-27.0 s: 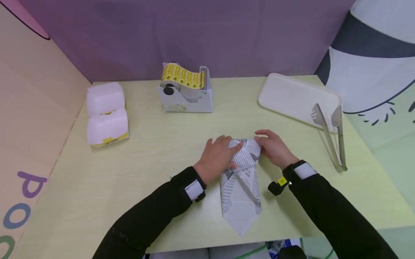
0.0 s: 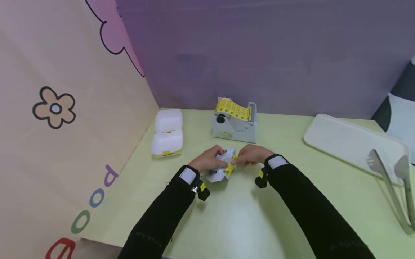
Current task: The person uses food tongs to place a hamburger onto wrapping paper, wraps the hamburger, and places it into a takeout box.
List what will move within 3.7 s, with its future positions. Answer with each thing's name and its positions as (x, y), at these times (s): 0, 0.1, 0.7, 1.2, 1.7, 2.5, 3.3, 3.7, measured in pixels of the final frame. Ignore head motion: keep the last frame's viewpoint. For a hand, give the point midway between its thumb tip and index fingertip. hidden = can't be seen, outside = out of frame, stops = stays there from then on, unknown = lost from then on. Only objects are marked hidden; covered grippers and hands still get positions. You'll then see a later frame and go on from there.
hamburger in newsprint-patterned wrapping paper: (220, 165) (221, 166) (220, 166) (220, 167) (221, 167) (221, 167) (234, 180) (227, 182)
yellow label sticker: (231, 167) (230, 167) (229, 168) (229, 169) (230, 169) (230, 170) (234, 194) hidden
left hand: (226, 160) (227, 161) (226, 161) (227, 161) (227, 162) (227, 162) (244, 171) (193, 147)
right hand: (238, 161) (240, 159) (239, 164) (242, 163) (239, 163) (240, 165) (243, 171) (228, 183)

